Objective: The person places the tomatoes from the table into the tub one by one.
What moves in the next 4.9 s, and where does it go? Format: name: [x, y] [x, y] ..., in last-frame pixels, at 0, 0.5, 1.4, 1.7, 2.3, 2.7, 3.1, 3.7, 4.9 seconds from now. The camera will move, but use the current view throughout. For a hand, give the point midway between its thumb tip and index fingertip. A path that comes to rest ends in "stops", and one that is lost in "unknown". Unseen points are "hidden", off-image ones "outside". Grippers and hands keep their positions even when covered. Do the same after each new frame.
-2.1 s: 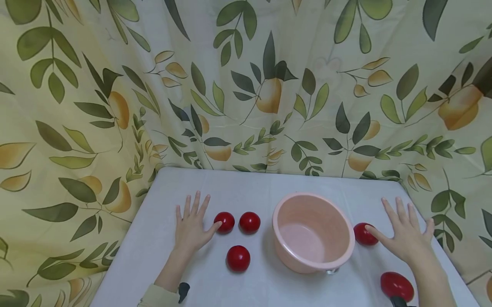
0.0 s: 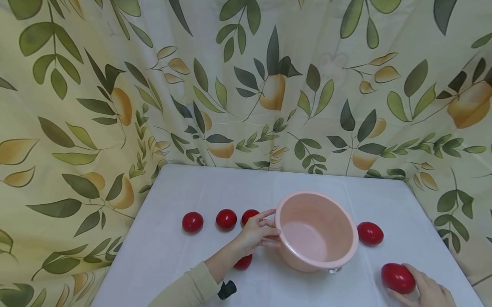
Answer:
red tomato: [385, 255] [365, 216] [297, 220] [295, 223] [293, 228] [294, 226] stops
red tomato: [370, 234] [370, 234] [370, 234] [370, 234] [370, 234] [370, 234] [370, 234] [370, 234] [367, 220]

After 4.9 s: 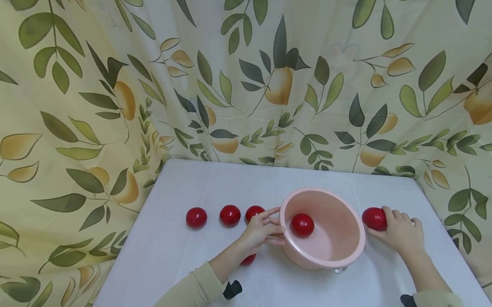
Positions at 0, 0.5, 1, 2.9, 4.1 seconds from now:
red tomato: [375, 219] [354, 192] [310, 212] [297, 237] [297, 237]
right hand: [383, 221] [364, 197] [316, 214] [333, 195] [369, 224]

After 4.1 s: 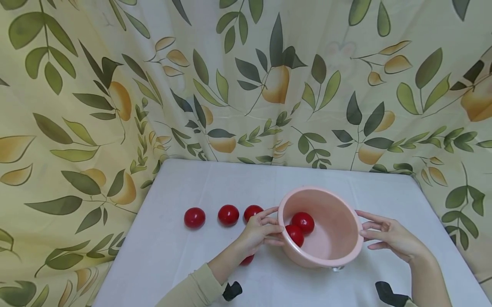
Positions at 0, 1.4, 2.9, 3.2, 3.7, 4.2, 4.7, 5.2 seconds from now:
red tomato: [246, 258] [242, 252] [287, 206] [312, 220] [326, 232] [325, 238] [322, 239] [322, 243]
left hand: [290, 216] [253, 250] [296, 206] [321, 218] [333, 233] [330, 237] stops

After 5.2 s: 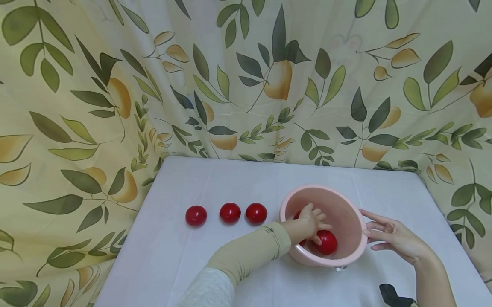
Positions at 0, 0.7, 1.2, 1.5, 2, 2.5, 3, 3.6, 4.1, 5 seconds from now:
red tomato: [196, 216] [196, 216] [196, 216] [196, 216] [197, 215] [197, 216] [204, 206] [258, 185] [315, 203] [328, 223]
left hand: [332, 237] [341, 213] [278, 192] [237, 193] [207, 212] [205, 217] [213, 207] [265, 185] [321, 202] [334, 222]

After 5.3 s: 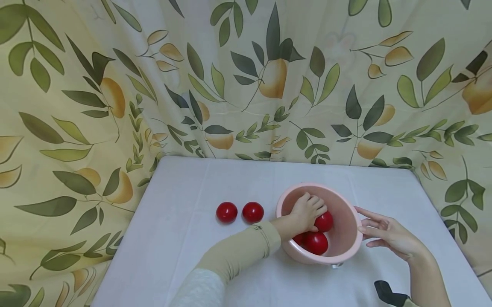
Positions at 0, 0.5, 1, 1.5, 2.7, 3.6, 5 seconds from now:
red tomato: [227, 212] [227, 212] [227, 212] [227, 212] [234, 197] [305, 210] [324, 245]
left hand: [329, 219] [335, 212] [289, 182] [242, 196] [243, 197] [313, 209] [327, 241]

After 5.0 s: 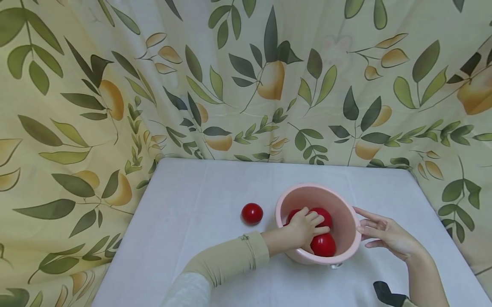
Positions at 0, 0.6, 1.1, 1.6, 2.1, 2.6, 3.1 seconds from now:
red tomato: [323, 245] [312, 244] stops
red tomato: [252, 213] [252, 213] [252, 213] [252, 213] [252, 212] [269, 183] [311, 210]
left hand: [325, 241] [320, 219] [268, 190] [260, 213] [260, 211] [278, 185] [318, 209]

